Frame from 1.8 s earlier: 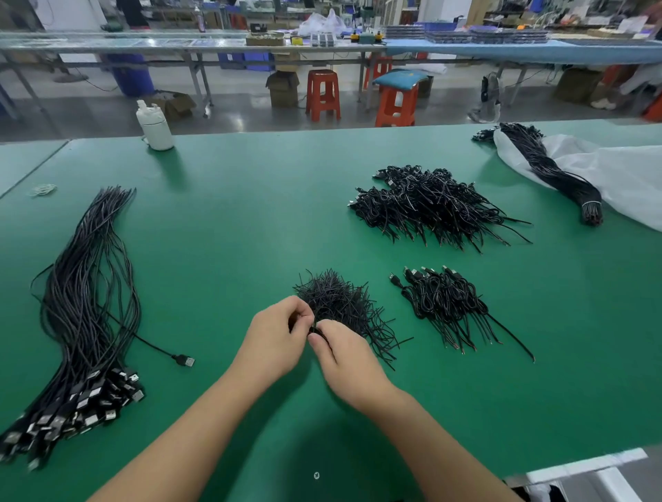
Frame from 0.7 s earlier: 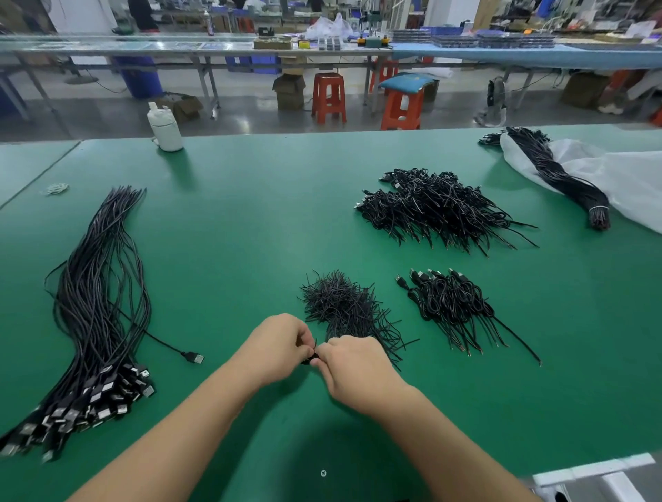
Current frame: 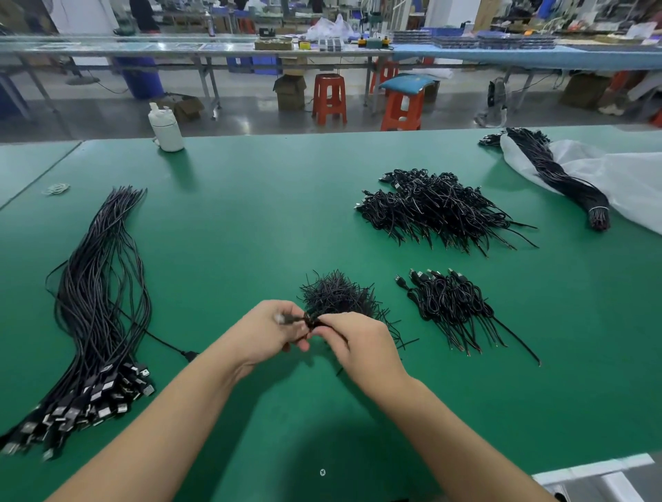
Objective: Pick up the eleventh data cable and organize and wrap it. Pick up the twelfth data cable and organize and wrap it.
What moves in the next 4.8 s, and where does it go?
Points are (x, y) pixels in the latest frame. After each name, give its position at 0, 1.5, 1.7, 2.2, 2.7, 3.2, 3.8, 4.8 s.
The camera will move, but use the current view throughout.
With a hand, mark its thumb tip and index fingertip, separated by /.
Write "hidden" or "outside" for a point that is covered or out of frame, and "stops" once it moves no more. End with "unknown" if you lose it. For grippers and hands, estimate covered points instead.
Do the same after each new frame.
black USB data cable: (310, 322) (330, 318) (330, 315) (328, 315) (336, 332) (437, 271) hidden hidden
black USB data cable: (143, 330) (143, 330) (143, 330) (143, 330) (143, 330) (143, 330) (143, 330) (185, 347)
black twist tie: (309, 324) (325, 312) (326, 312) (317, 309) (334, 320) hidden hidden hidden
left hand: (307, 325)/(307, 332) (315, 311)/(319, 315) (320, 314)/(321, 314) (316, 315)/(312, 315) (302, 319)/(319, 323) (256, 338)/(257, 334) (256, 342)/(255, 337) (167, 346)/(186, 338)
right hand: (316, 327)/(317, 321) (331, 302)/(328, 303) (336, 308)/(333, 300) (328, 327)/(320, 309) (330, 316)/(323, 332) (439, 270)/(446, 288) (403, 288)/(409, 307) (398, 296)/(402, 323)

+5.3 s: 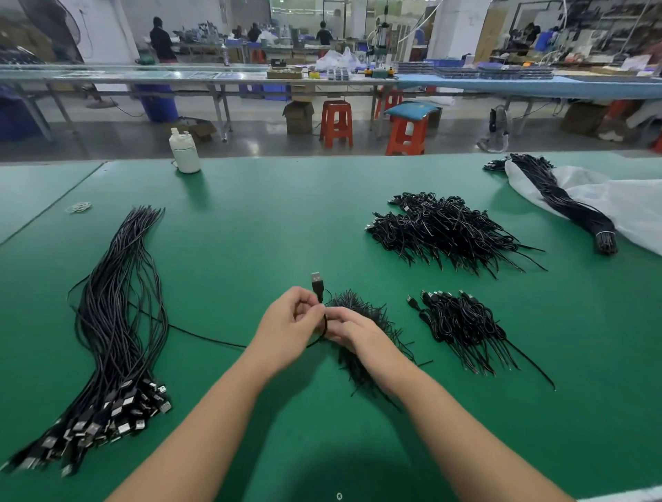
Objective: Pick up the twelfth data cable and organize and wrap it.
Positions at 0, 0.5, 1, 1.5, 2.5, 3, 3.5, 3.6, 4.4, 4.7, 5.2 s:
black USB data cable: (310, 340) (307, 335) (279, 339) (268, 321) (274, 311) (307, 323) (306, 326) (314, 331) (328, 331) (323, 322) (327, 326)
left hand: (320, 307)/(318, 309) (313, 300)/(340, 305) (311, 311)/(321, 350) (252, 277)/(275, 278) (270, 276)/(295, 279) (300, 317)/(309, 336) (307, 297)/(318, 305) (318, 303)/(327, 314) (327, 325)/(320, 350) (333, 312)/(316, 342) (338, 328)/(326, 334)
right hand: (330, 331)/(313, 320) (319, 315)/(311, 333) (308, 330)/(296, 349) (297, 352)/(297, 369) (297, 349)/(299, 373) (315, 325)/(316, 344) (300, 348)/(302, 330) (302, 351)/(304, 320) (332, 348)/(332, 342) (336, 346)/(327, 328) (338, 343)/(334, 338)

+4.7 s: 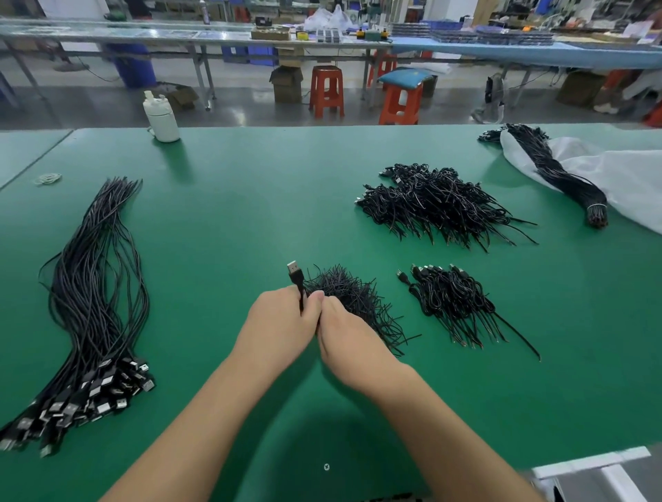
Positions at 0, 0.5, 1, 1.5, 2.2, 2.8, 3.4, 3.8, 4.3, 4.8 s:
black USB data cable: (305, 298) (308, 302) (331, 294) (377, 298) (343, 314) (346, 317) (340, 328) (333, 338) (338, 343) (336, 352)
black twist tie: hidden hidden hidden hidden (335, 319) (348, 316) (342, 324) (339, 332) (339, 340) (337, 347)
left hand: (319, 288)/(302, 318) (325, 304)/(312, 310) (343, 295)/(339, 303) (357, 353)/(347, 356) (330, 322)/(335, 327) (335, 322)/(342, 326) (331, 322)/(338, 328) (337, 322)/(335, 332) (335, 338)/(335, 345) (329, 344)/(330, 348)
right hand: (323, 322)/(313, 304) (325, 318)/(320, 314) (339, 312)/(334, 302) (378, 303)/(381, 322) (344, 319)/(339, 331) (341, 321)/(345, 338) (338, 331)/(353, 341) (338, 340)/(355, 351) (334, 344)/(352, 352) (330, 355)/(350, 348)

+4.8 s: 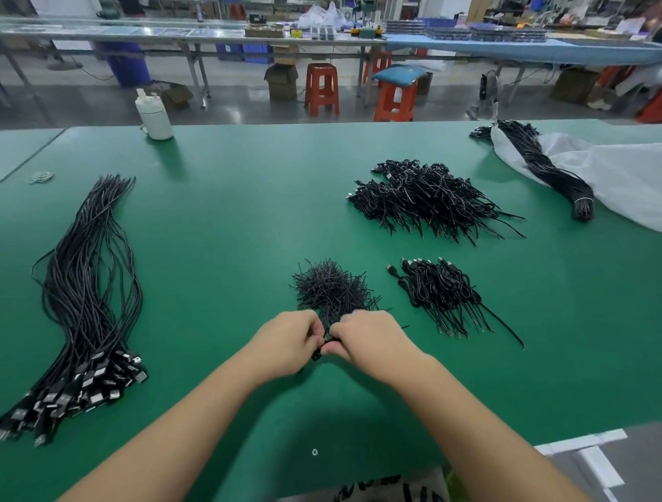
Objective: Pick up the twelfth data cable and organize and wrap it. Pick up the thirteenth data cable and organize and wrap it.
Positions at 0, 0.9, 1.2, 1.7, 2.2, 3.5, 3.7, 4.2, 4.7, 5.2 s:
black USB data cable: (324, 342) (328, 306) (328, 310) (330, 312) (334, 304) (336, 307) (335, 301) (416, 269) (412, 266) hidden
black twist tie: (325, 337) (322, 304) (323, 300) (324, 302) (321, 305) (329, 306) (332, 308) hidden hidden hidden
left hand: (317, 335)/(318, 338) (314, 306)/(315, 310) (315, 298)/(316, 304) (314, 304)/(317, 305) (319, 310)/(314, 312) (323, 309)/(321, 311) (328, 307)/(326, 309) (235, 326)/(228, 317) (234, 326)/(228, 316) (224, 327)/(229, 317)
right hand: (318, 345)/(338, 338) (328, 307)/(321, 316) (330, 299)/(319, 305) (331, 298)/(325, 297) (326, 311)/(326, 306) (336, 307)/(334, 315) (337, 304)/(350, 318) (416, 275)/(428, 291) (415, 263)/(429, 272) (385, 306)/(382, 304)

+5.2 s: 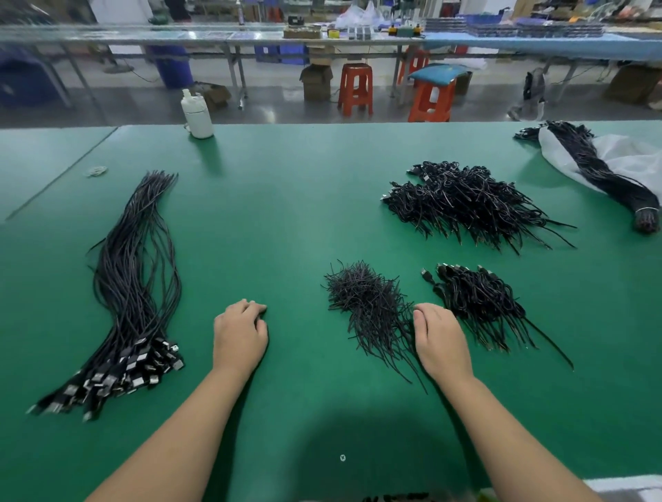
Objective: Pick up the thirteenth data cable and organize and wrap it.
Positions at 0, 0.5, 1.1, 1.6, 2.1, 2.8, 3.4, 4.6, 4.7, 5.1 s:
black USB data cable: hidden hidden (207, 274) (223, 277) (230, 285) (280, 306) (345, 325) (324, 324) (319, 328) (302, 315)
pair of black USB cables: hidden hidden (188, 257) (199, 257) (204, 258) stops
left hand: (255, 323)/(261, 313) (150, 324)/(149, 325) (229, 302)/(229, 293) (263, 313)/(273, 314) (282, 332)/(288, 319) (361, 298)/(359, 300) (362, 274)/(393, 281) (319, 323)/(325, 363) (313, 341)/(316, 375) (296, 282)/(326, 289)
right hand: (419, 313)/(415, 311) (423, 308)/(416, 312) (417, 310)/(414, 315) (415, 310)/(414, 315) (416, 310)/(414, 315) (422, 290)/(403, 292) (361, 301)/(354, 321) (336, 305)/(340, 331) (338, 305)/(338, 329) (309, 329)/(310, 357)

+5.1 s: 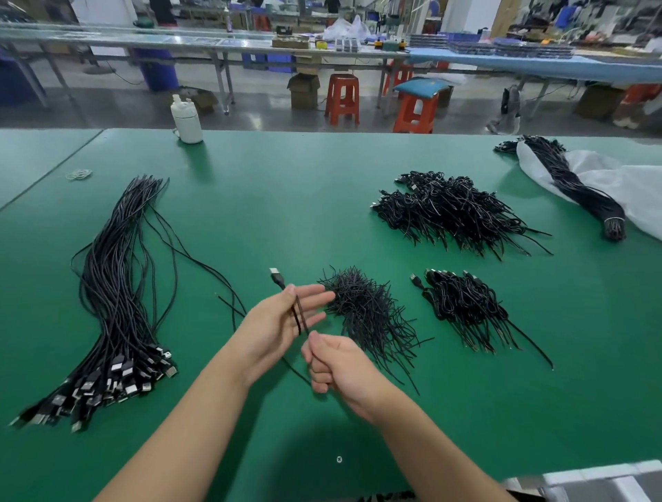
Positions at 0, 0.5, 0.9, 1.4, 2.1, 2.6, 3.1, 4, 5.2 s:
black USB data cable: (301, 319) (312, 323) (316, 314) (300, 300) (311, 307) (326, 303) (331, 312) (331, 304) (399, 303)
left hand: (294, 287)/(324, 293) (308, 330)/(308, 356) (314, 303)/(335, 300) (298, 266)/(316, 272) (320, 293)/(338, 306) (330, 274)/(351, 286) (338, 288)/(352, 302) (349, 304)/(328, 310) (361, 342)/(348, 339)
right hand: (307, 333)/(309, 360) (329, 311)/(325, 334) (322, 319)/(325, 345) (316, 331)/(324, 355) (330, 309)/(333, 329) (330, 324)/(325, 343) (324, 336)/(326, 311) (338, 324)/(342, 327) (399, 312)/(397, 330)

